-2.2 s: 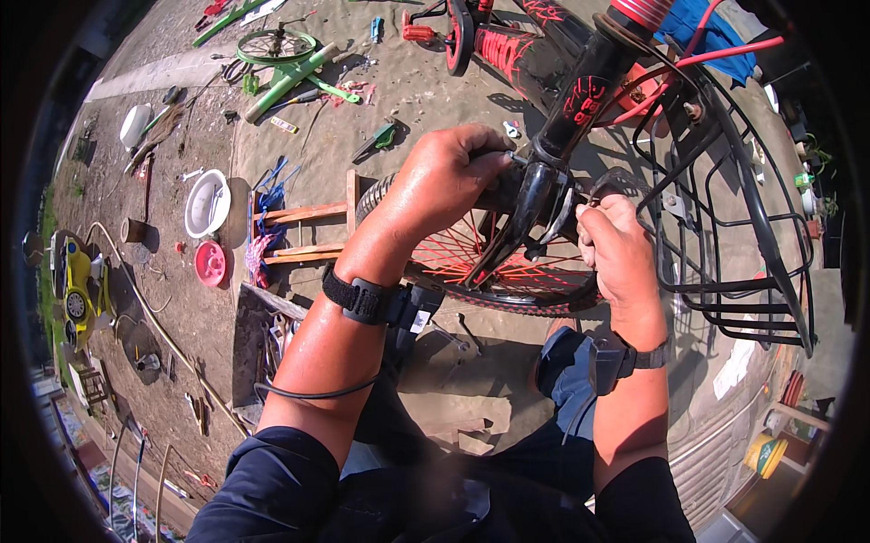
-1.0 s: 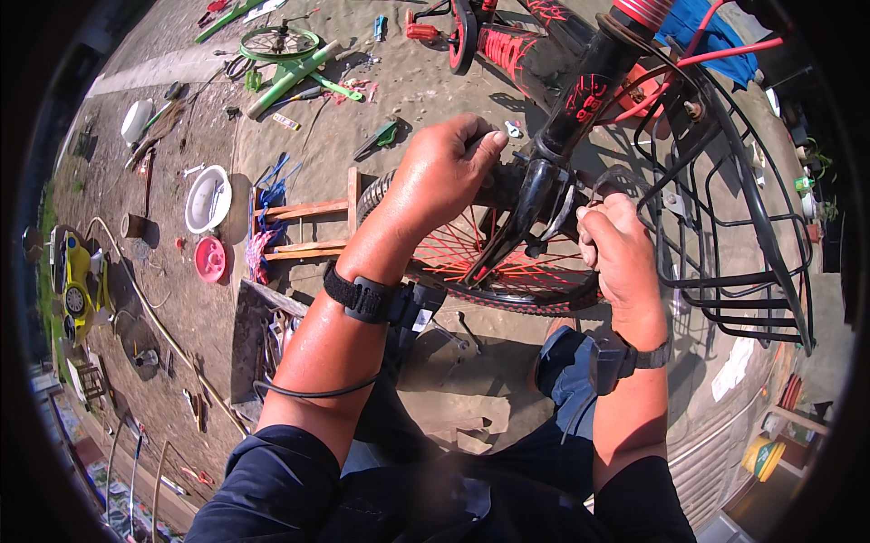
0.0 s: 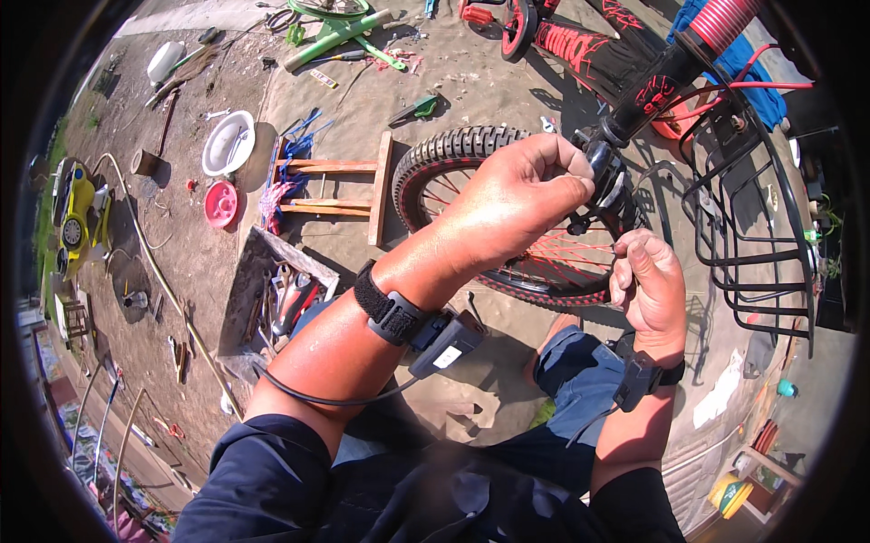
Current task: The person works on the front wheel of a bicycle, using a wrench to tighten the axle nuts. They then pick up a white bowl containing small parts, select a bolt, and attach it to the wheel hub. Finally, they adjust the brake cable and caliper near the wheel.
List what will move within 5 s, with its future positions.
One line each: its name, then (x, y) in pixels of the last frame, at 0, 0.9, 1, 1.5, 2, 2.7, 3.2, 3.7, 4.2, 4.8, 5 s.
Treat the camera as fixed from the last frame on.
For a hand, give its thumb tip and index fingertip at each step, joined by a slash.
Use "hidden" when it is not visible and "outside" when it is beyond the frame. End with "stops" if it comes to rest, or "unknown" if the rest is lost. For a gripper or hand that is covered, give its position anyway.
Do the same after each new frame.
left hand: (580, 185)/(579, 176) (600, 263)/(605, 239) (599, 264)/(602, 242) (576, 285)/(570, 272) (228, 373)/(237, 371) (284, 398)/(289, 397) (252, 333)/(256, 324) (235, 227)/(242, 227) (233, 199)/(234, 188) (237, 187)/(234, 178) (236, 184)/(232, 177)
right hand: (636, 239)/(619, 243) (625, 240)/(604, 233) (623, 240)/(600, 231) (609, 274)/(578, 263) (604, 353)/(578, 329) (553, 363)/(536, 332) (494, 289)/(487, 275) (408, 233)/(412, 236) (457, 416)/(461, 423) (440, 413)/(450, 428) (435, 412)/(445, 427)

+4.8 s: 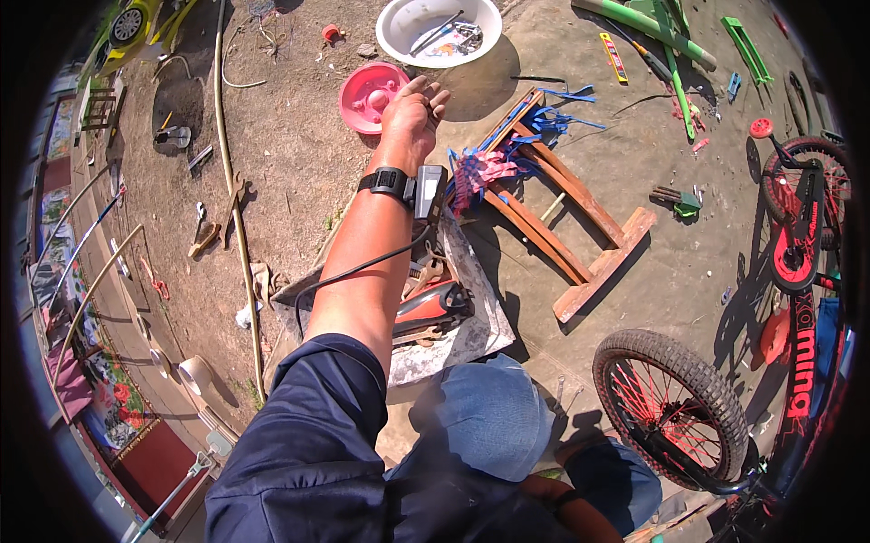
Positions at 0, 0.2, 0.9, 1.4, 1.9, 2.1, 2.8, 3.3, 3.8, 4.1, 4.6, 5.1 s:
white plastic bowl of small parts: (439, 30) (439, 30) (439, 31) (436, 41) (434, 105) (427, 120) (421, 122) (400, 146) (522, 440) outside (622, 514) (618, 500)
left hand: (427, 100)/(424, 79) (424, 92)/(418, 72) (422, 73)/(415, 53) (396, 79)/(395, 60) (378, 139)/(380, 121) (369, 166)/(373, 147) (379, 167)/(392, 154) (338, 218)/(355, 199) (366, 424)/(395, 427) (456, 523)/(484, 533) outside (620, 513)/(633, 499)
right hand: (503, 481)/(496, 486) (503, 481)/(495, 487) (492, 492)/(485, 498) (488, 482)/(479, 494) (490, 477)/(482, 488) (487, 477)/(480, 484) (480, 477)/(474, 483) (486, 465)/(480, 469) (595, 491)/(601, 432) outside/(636, 501) (630, 540)/(650, 487) (624, 530)/(642, 474)

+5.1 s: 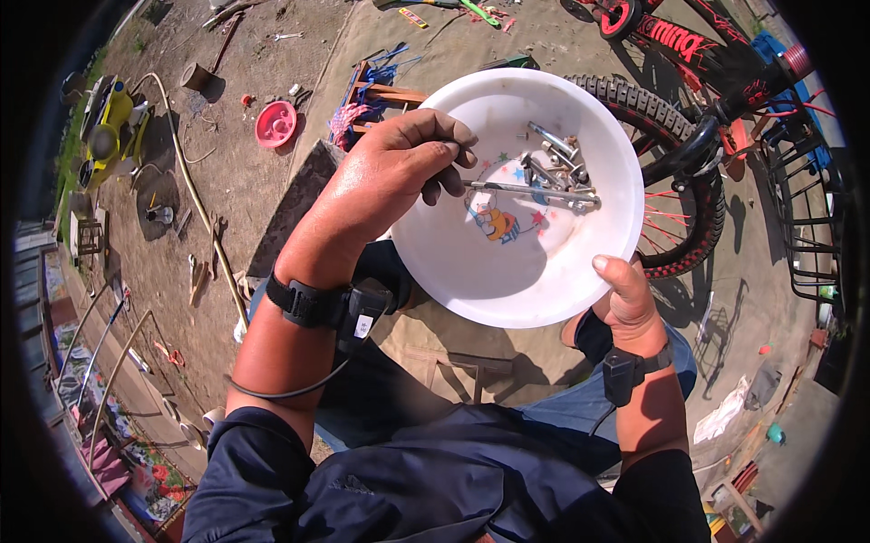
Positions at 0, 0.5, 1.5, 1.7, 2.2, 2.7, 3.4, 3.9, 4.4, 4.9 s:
white plastic bowl of small parts: (515, 198) (495, 204) (491, 208) (486, 213) (478, 224) (476, 227) stops
left hand: (451, 146)/(470, 140) (497, 192)/(510, 172) (501, 211)/(508, 199) (509, 219)/(524, 200) (515, 218)/(528, 200) (519, 207)/(518, 196) (508, 209)/(500, 201) (518, 213)/(516, 205) (514, 223)/(526, 205) (510, 227)/(509, 210)
right hand: (600, 262)/(571, 206) (582, 263)/(558, 221) (579, 265)/(557, 216) (573, 270)/(554, 223) (563, 279)/(540, 233) (561, 277)/(537, 229) stops

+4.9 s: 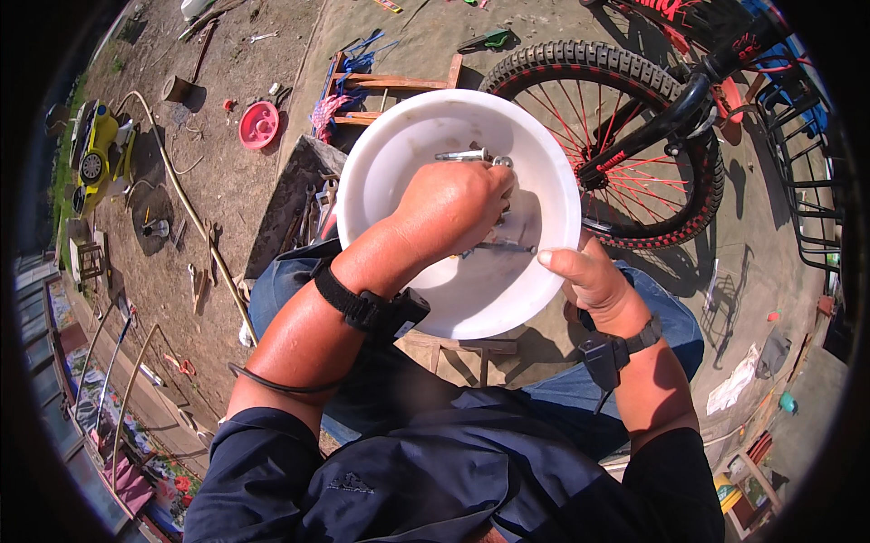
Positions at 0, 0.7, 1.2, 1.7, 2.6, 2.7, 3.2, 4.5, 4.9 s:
white plastic bowl of small parts: (458, 213) (461, 214) (460, 214) (462, 213) (468, 202) (468, 202) (470, 203) (532, 234) (535, 234)
small metal nut: hidden hidden hidden hidden hidden hidden (493, 153) (669, 62) (671, 66)
left hand: (496, 205)/(494, 188) (490, 210)/(488, 196) (492, 205)/(491, 194) (488, 203)/(478, 195) (485, 209)/(473, 202) (483, 203)/(475, 194) (489, 164)/(480, 155) (665, 62)/(656, 65) (667, 65)/(660, 66)
right hand: (547, 254)/(520, 201) (548, 255)/(522, 202) (548, 253)/(520, 201) (548, 253)/(523, 201) (553, 244)/(528, 200) (554, 244)/(530, 197) (560, 246)/(530, 193) (598, 289)/(576, 235) (599, 289)/(575, 234)

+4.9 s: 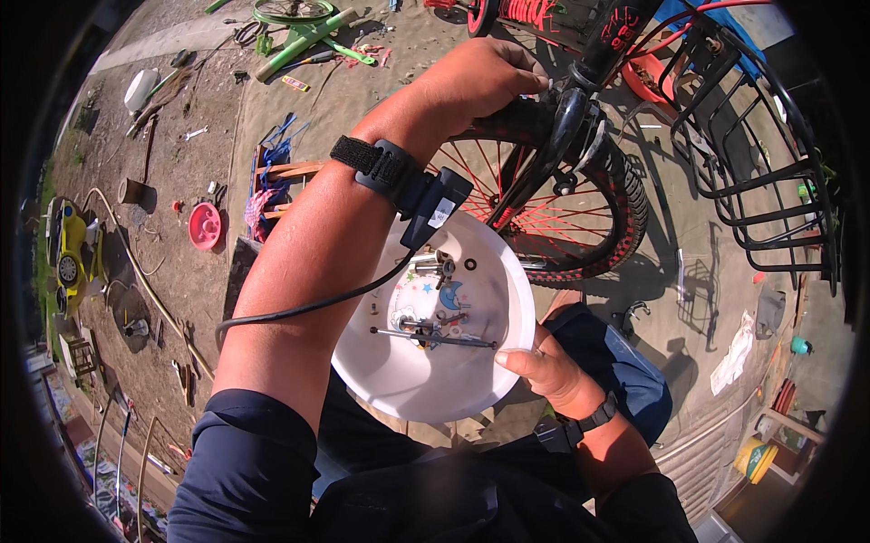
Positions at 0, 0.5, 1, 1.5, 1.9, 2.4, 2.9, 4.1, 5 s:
small metal nut: (551, 84) (556, 88) (557, 87) (534, 89) (515, 91) (490, 95) hidden (549, 86) (547, 86)
left hand: (543, 87)/(539, 89) (546, 93)/(540, 89) (552, 96)/(542, 90) (486, 82)/(502, 76) (489, 76)/(498, 86) (483, 72)/(502, 79) (514, 73)/(518, 85) (550, 84)/(546, 86) (541, 83)/(533, 92)

